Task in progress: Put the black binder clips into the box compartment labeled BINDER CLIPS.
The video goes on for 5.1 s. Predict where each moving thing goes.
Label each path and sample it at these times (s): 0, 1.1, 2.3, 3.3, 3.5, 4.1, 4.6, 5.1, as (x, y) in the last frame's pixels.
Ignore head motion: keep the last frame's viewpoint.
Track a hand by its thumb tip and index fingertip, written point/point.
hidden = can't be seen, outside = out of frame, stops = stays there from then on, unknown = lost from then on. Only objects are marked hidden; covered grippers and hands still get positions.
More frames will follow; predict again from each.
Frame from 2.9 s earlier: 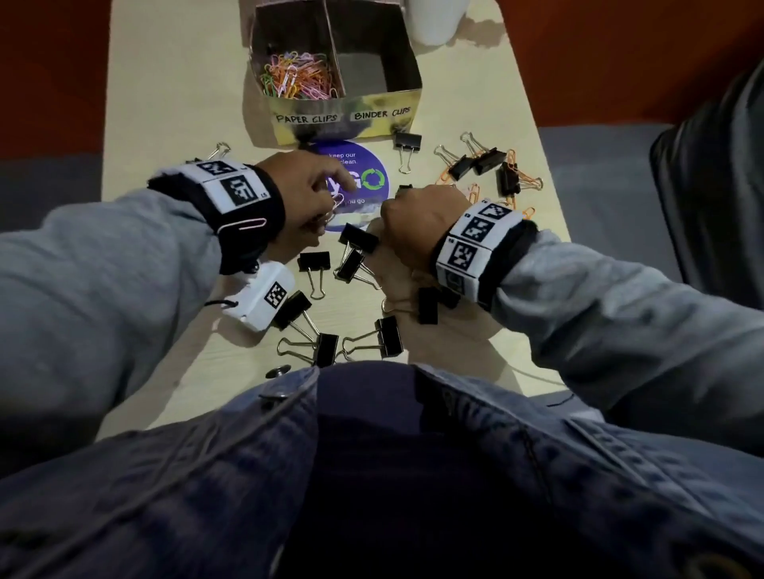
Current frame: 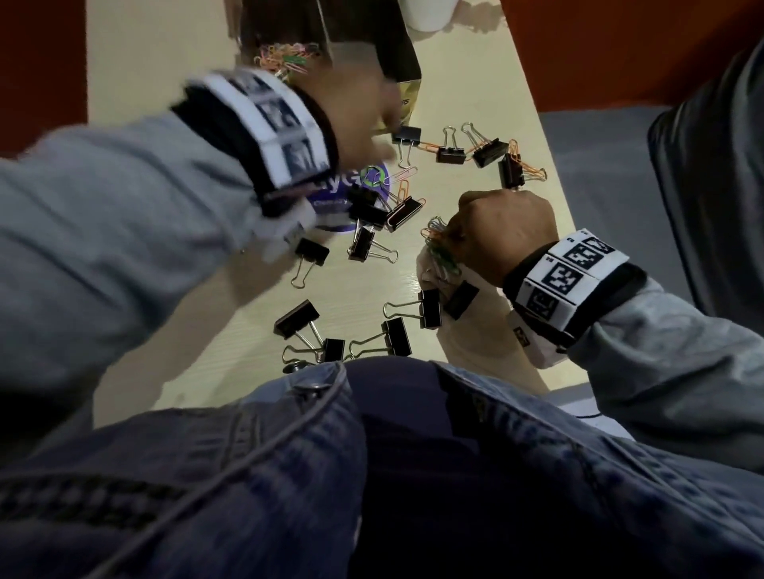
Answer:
small black binder clip: (450, 155) (450, 155) (450, 155) (450, 155) (450, 155) (450, 155) (450, 155) (437, 174)
black binder clip: (405, 214) (459, 248) (458, 247) (469, 196) (433, 161) (515, 230) stops
black binder clip: hidden hidden hidden hidden hidden hidden (493, 188) (459, 221)

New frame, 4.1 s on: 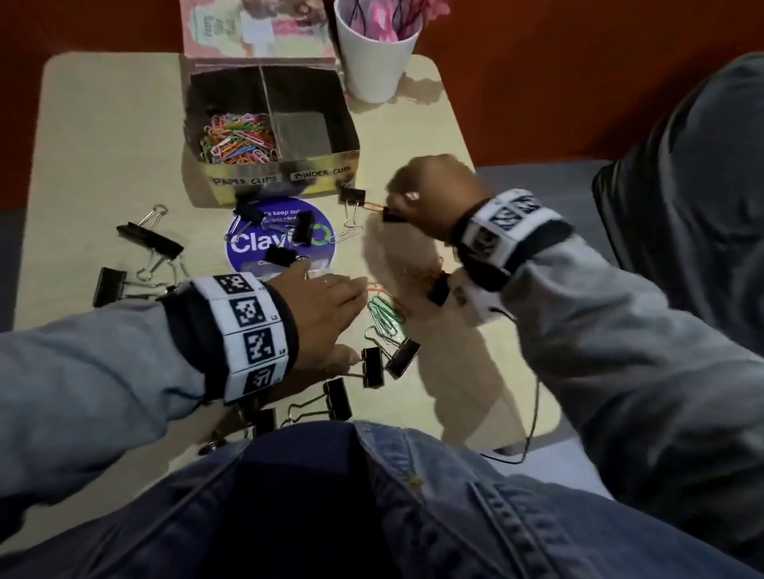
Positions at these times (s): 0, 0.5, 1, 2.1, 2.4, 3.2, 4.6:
small black binder clip: (394, 216) (394, 216) (379, 234) (380, 243) (378, 230) (375, 194) (375, 194)
black binder clip: (430, 213) (430, 213) (430, 213) (447, 214) (451, 214) (433, 201) (433, 201)
black binder clip: (458, 256) (458, 256) (458, 256) (458, 256) (458, 256) (457, 259) (458, 225)
black binder clip: (439, 288) (439, 288) (439, 288) (439, 288) (439, 288) (439, 288) (417, 225)
black binder clip: hidden (437, 244) (404, 277) (403, 281) (403, 281) (407, 285) (378, 236)
left hand: (363, 352)/(369, 289) (347, 331)/(361, 276) (365, 270)/(372, 244) (379, 243)/(385, 235) (382, 204)/(389, 203) (401, 291)/(436, 264) (365, 233)/(369, 219)
right hand: (384, 192)/(389, 196) (447, 248)/(438, 228) (409, 262)/(403, 251) (415, 229)/(433, 212) (441, 221)/(446, 203) (453, 268)/(454, 248) (449, 229)/(452, 209)

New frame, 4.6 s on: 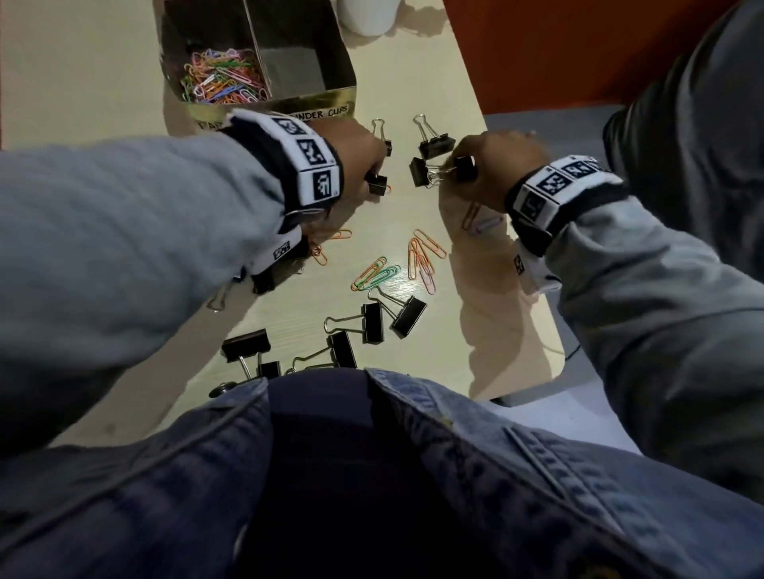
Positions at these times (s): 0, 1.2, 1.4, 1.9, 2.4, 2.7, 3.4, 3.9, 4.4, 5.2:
black binder clip: (377, 185) (368, 172) stops
black binder clip: hidden (254, 265) (254, 265) (254, 265) (265, 271) (240, 274) (264, 277) (281, 280) (265, 251) (300, 257)
bunch of colored paper clips: (400, 267) (372, 261) (369, 259) (361, 255) hidden hidden hidden hidden hidden hidden
left hand: (364, 182)/(367, 166) (281, 241)/(308, 232) (260, 256)/(294, 250) (265, 248)/(274, 229) (285, 269)/(274, 235) (265, 278)/(257, 257) (265, 289)/(262, 260) (288, 289)/(277, 264) (266, 264)/(271, 238) (286, 261)/(294, 233)
right hand: (453, 176)/(456, 154) (386, 251)/(366, 216) (316, 242)/(289, 217) (384, 250)/(356, 230) (340, 297)/(309, 269) (329, 308)/(316, 290) (345, 292)/(312, 266) (350, 285)/(318, 263) (352, 280)/(322, 256) (344, 291)/(315, 274)

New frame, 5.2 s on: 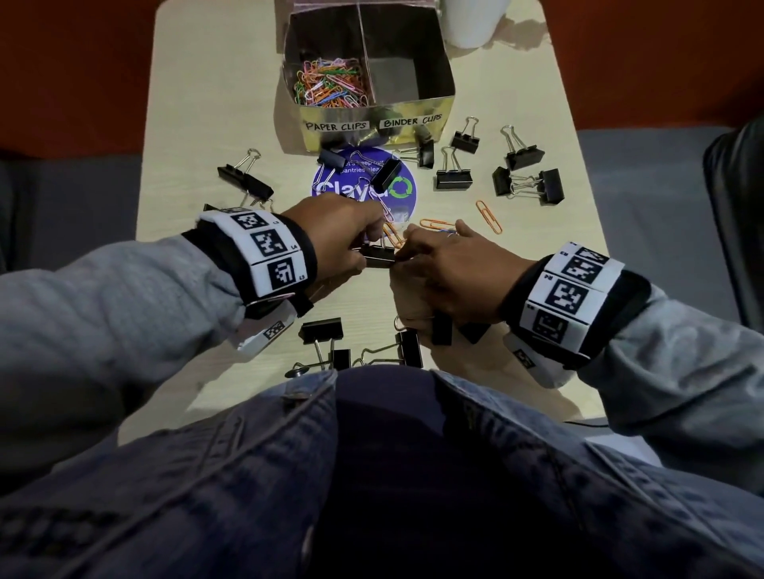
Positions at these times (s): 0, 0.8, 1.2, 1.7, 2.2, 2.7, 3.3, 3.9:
black binder clip: (378, 254) (379, 257) (354, 252) hidden hidden hidden hidden (363, 250)
bunch of colored paper clips: hidden hidden (440, 254) (440, 254) (454, 248) (451, 236) (460, 228) hidden
left hand: (367, 257)/(377, 231) (378, 261)/(375, 237) (346, 252)/(354, 234) (385, 228)/(395, 212) (441, 281)/(425, 209) (443, 256)/(438, 208) (436, 224)/(444, 212) unknown
right hand: (420, 291)/(392, 272) (424, 285)/(396, 263) (468, 268)/(444, 255) (479, 275)/(494, 233) (486, 268)/(488, 199) (466, 256)/(469, 215) (456, 235)/(469, 226) unknown

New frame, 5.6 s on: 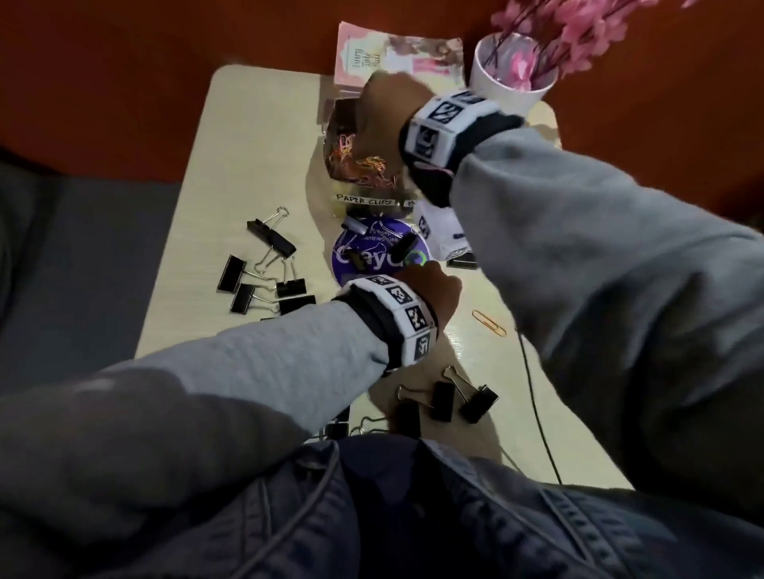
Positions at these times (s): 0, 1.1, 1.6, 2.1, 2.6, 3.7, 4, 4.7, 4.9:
black binder clip: (328, 401) (328, 401) (328, 401) (328, 401) hidden (351, 375) (344, 364) (328, 339) (335, 322)
black binder clip: (336, 424) (336, 424) (336, 424) (336, 424) (339, 442) (346, 424) (330, 428) (290, 440) (294, 444)
orange paper clip: (488, 322) (476, 315) (464, 324) (466, 336) (477, 344) hidden hidden hidden hidden
left hand: (435, 299)/(436, 292) (368, 159)/(379, 152) (298, 276)/(309, 266) (321, 435)/(331, 384) (346, 471)/(370, 411) (350, 438)/(368, 400) (349, 405)/(377, 378) (333, 348)/(347, 347) (305, 424)/(329, 412)
right hand: (355, 134)/(364, 114) (481, 309)/(492, 309) (475, 323)/(477, 327) (473, 323)/(483, 318) (488, 320)/(497, 334) (473, 340)/(482, 335) (389, 168)/(395, 151) (464, 276)/(443, 236) (463, 266)/(433, 237)

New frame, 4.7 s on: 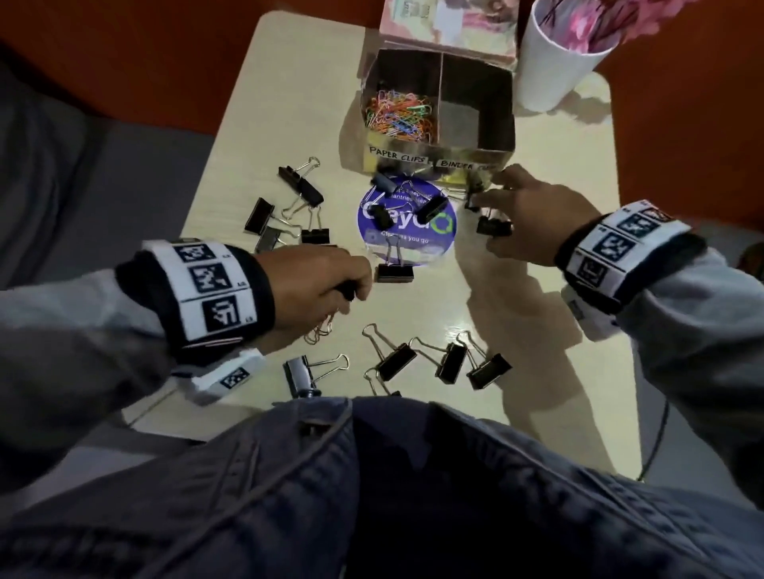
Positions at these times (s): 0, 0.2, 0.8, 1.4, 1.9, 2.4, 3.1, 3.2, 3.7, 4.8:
small black binder clip: (474, 197) (478, 195) (480, 228) (449, 246) hidden hidden hidden hidden hidden hidden
black binder clip: (493, 226) (488, 229) (491, 263) hidden hidden hidden hidden hidden hidden hidden
black binder clip: (346, 289) (355, 273) (385, 221) (458, 137) (458, 137) hidden hidden hidden hidden hidden
black binder clip: (300, 376) (304, 381) (390, 247) (460, 138) (460, 138) hidden hidden hidden hidden hidden
bunch of black binder clips: (310, 258) (310, 258) (310, 258) (310, 258) (346, 268) (405, 299) (426, 274) (429, 275) (477, 114) (467, 120)
left hand: (350, 296)/(364, 297) (315, 366)/(340, 359) (395, 234)/(409, 220) (470, 94)/(469, 54) (351, 307)/(361, 246) (405, 338)/(416, 277) (403, 281)/(429, 245) (401, 270)/(429, 245) (506, 71)/(511, 85) (359, 254)/(381, 230)
right hand: (490, 244)/(474, 202) (491, 235)/(464, 203) (490, 257)/(476, 240) (481, 277)/(457, 254) (461, 260)/(455, 254) (491, 101)/(473, 95) (493, 253)/(501, 240) (484, 261)/(485, 245) (477, 254)/(472, 252) (497, 304)/(484, 243)

